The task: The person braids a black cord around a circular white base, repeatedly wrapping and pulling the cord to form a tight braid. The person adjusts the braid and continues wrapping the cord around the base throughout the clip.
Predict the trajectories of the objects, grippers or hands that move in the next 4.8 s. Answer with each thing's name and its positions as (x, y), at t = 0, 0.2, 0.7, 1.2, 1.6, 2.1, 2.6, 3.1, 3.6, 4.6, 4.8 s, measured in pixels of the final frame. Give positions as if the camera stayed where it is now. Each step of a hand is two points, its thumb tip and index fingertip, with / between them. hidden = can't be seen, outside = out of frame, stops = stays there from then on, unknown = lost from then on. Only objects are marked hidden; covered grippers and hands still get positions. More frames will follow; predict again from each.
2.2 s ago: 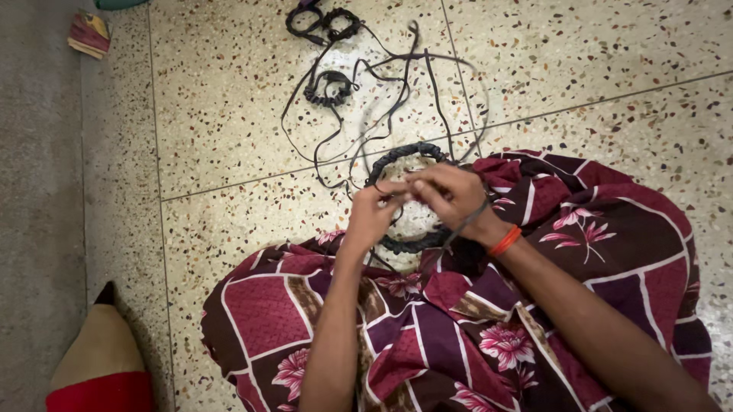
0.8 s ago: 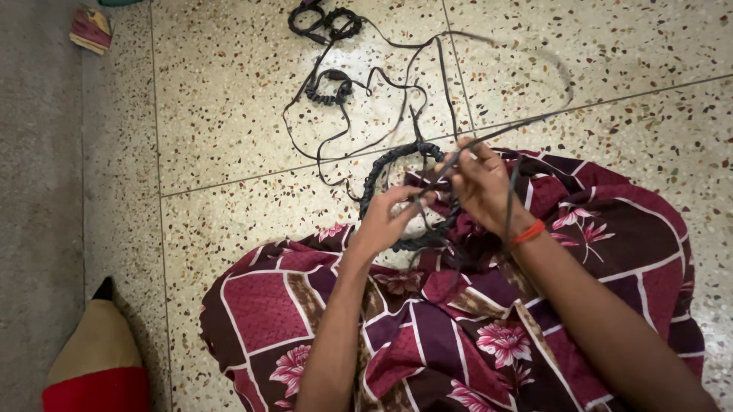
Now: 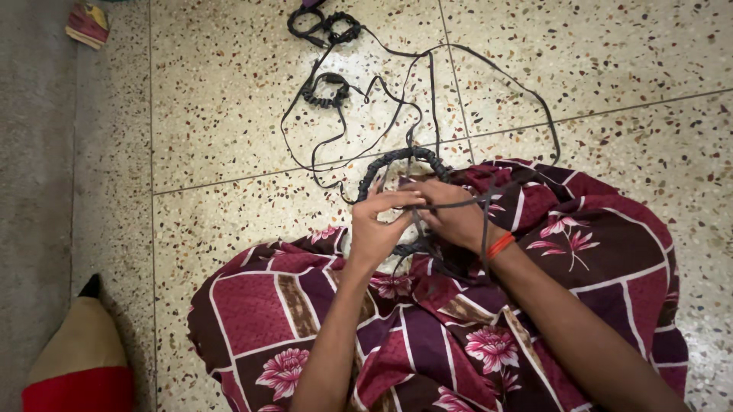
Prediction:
large black braided ring: (404, 203) (404, 203) (404, 203) (404, 203) (405, 205) (412, 201) (415, 211) (411, 207) (415, 216) (395, 201) (395, 194)
long black cord: (433, 120) (432, 116) (397, 124) (424, 124) (421, 112) (469, 93) (474, 90) (474, 90) (466, 94) (455, 108) (455, 101)
left hand: (418, 213)/(419, 202) (419, 212)/(420, 196) (272, 184)/(277, 171) (397, 183)/(402, 170) (382, 187)/(377, 170) (380, 199)/(345, 171) (385, 204)/(372, 189) (374, 201)/(345, 172) (381, 209)/(387, 183) (364, 176)/(355, 173) (364, 174)/(355, 172)
right hand: (418, 214)/(404, 186) (415, 208)/(406, 188) (478, 148)/(470, 164) (415, 238)/(411, 206) (486, 182)/(462, 181) (496, 129)/(497, 117) (450, 185)/(455, 158) (439, 184)/(446, 159) (434, 190)/(432, 181) (419, 216)/(409, 219) (425, 217)/(421, 187)

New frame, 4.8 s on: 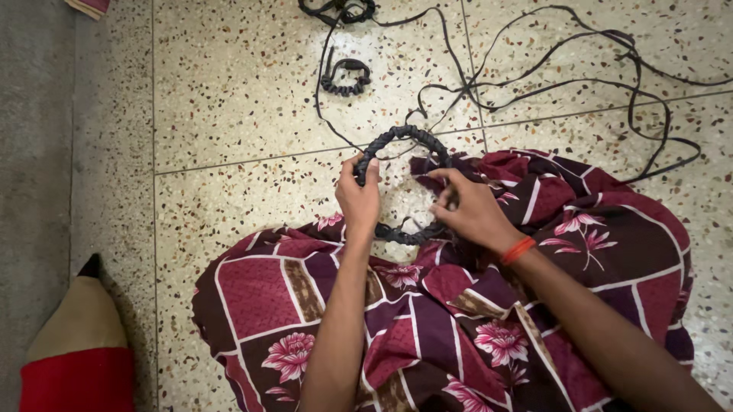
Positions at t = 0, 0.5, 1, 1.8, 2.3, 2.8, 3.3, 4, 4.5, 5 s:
large black braided ring: (403, 184) (405, 188) (409, 193) (402, 184) (397, 200) (420, 193) (409, 200) (411, 196) (416, 187) (424, 199)
long black cord: (472, 89) (477, 93) (486, 96) (475, 92) (477, 98) (479, 96) (473, 100) (462, 93) (449, 96) (439, 107)
left hand: (373, 162)/(363, 160) (366, 173)/(358, 159) (363, 179)/(358, 159) (398, 181)/(395, 151) (406, 206)/(414, 184) (362, 204)/(373, 167) (339, 158)/(341, 135) (425, 189)/(421, 163) (377, 161)/(391, 165) (355, 161)/(361, 166)
right hand: (435, 209)/(432, 178) (440, 214)/(418, 184) (420, 249)/(420, 247) (442, 193)/(429, 192) (430, 189)/(424, 171) (451, 175)/(440, 151) (430, 181)/(432, 173) (449, 165)/(445, 151) (434, 181)/(431, 165) (432, 177)/(434, 165)

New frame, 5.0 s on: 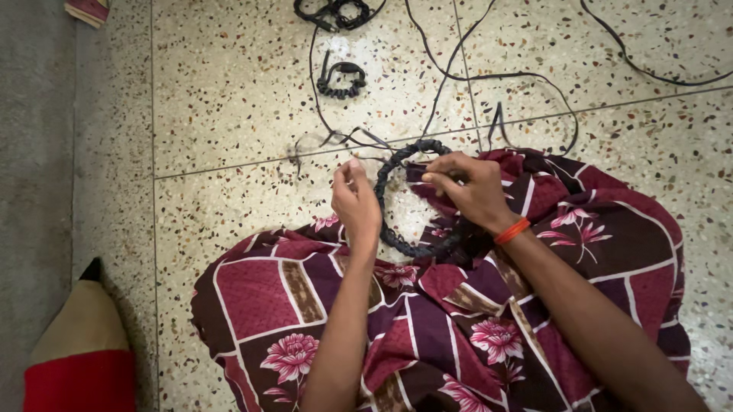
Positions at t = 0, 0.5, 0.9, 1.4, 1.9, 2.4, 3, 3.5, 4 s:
long black cord: (435, 109) (435, 107) (436, 109) (433, 104) (421, 117) (400, 122) (401, 116) (393, 116) (392, 116)
left hand: (354, 163)/(360, 168) (456, 209)/(453, 194) (412, 170)/(420, 168) (373, 163)/(369, 145) (415, 180)/(415, 171) (361, 162)/(373, 164) (416, 198)/(423, 178) (404, 172)/(405, 165) (421, 193)/(426, 173)
right hand: (429, 177)/(431, 165) (447, 162)/(437, 155) (454, 176)/(436, 163) (434, 193)/(432, 180) (436, 181)/(427, 164) (429, 195)/(417, 173) (449, 157)/(439, 155) (431, 202)/(419, 185) (434, 175)/(428, 181)

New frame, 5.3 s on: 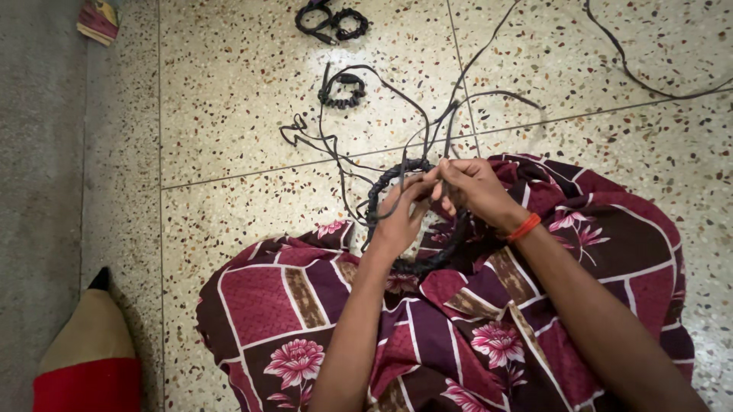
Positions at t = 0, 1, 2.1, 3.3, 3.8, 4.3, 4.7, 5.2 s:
long black cord: (412, 128) (396, 122) (383, 139) (367, 145) (387, 132) (389, 138) (387, 143) (352, 151)
left hand: (425, 203)/(429, 180) (344, 171)/(359, 169) (417, 188)/(417, 181) (393, 175)/(403, 172) (411, 184)/(415, 173) (433, 204)/(425, 205) (402, 187)/(402, 207) (316, 181)/(286, 168)
right hand: (448, 164)/(429, 182) (436, 184)/(432, 164) (432, 178)/(424, 166) (429, 200)/(415, 185) (439, 169)/(430, 173) (443, 171)/(426, 165) (439, 178)/(429, 170) (436, 195)/(416, 174)

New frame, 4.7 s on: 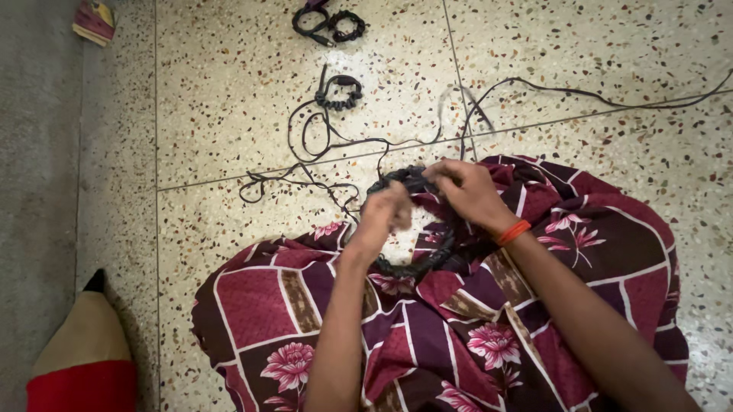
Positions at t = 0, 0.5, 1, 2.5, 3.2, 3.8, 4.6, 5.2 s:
large black braided ring: (410, 220) (407, 219) (407, 219) (407, 205) (411, 207) (414, 207) (412, 208) (409, 211)
long black cord: (384, 143) (349, 151) (344, 158) (395, 132) (396, 130) (384, 130) (383, 129) (394, 135)
left hand: (399, 186)/(399, 207) (313, 181)/(282, 168) (289, 180)/(281, 167) (430, 193)/(430, 188) (430, 205)/(428, 180) (351, 167)/(361, 163) (377, 174)/(384, 168) (430, 194)/(434, 202)
right hand: (436, 177)/(426, 170) (433, 194)/(413, 174) (422, 197)/(413, 181) (450, 157)/(438, 147) (433, 184)/(427, 179) (422, 197)/(423, 177) (426, 193)/(418, 182) (454, 162)/(450, 149)

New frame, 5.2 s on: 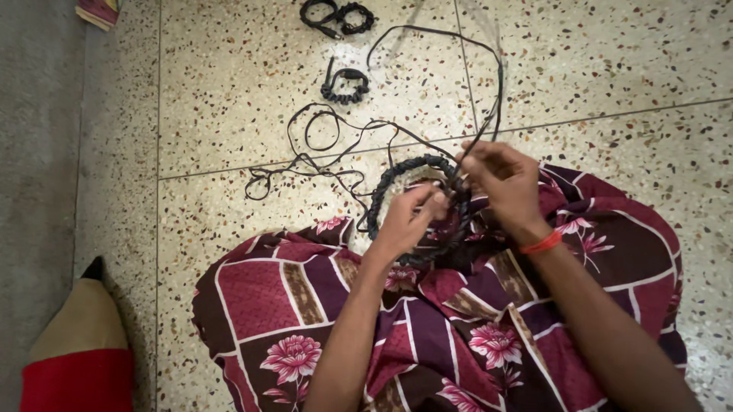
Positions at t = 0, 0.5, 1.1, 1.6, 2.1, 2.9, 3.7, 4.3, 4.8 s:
large black braided ring: (418, 209) (421, 208) (423, 208) (419, 212) (420, 215) (417, 214) (409, 217) (412, 214) (404, 206)
long black cord: (407, 132) (395, 124) (438, 133) (426, 119) (400, 130) (348, 142) (474, 13) (405, 103) (405, 103)
left hand: (440, 192)/(443, 201) (327, 166)/(350, 155) (440, 194)/(438, 185) (304, 94)/(298, 69) outside (283, 165)/(282, 163) (473, 26)/outside (377, 196)/(358, 171) (368, 196)/(363, 193)
right hand: (467, 162)/(462, 148) (430, 214)/(424, 206) (487, 155)/(479, 132) (448, 193)/(455, 164) (448, 195)/(454, 168) (444, 197)/(448, 163) (437, 199)/(440, 166) (438, 192)/(442, 163) (453, 183)/(447, 165)

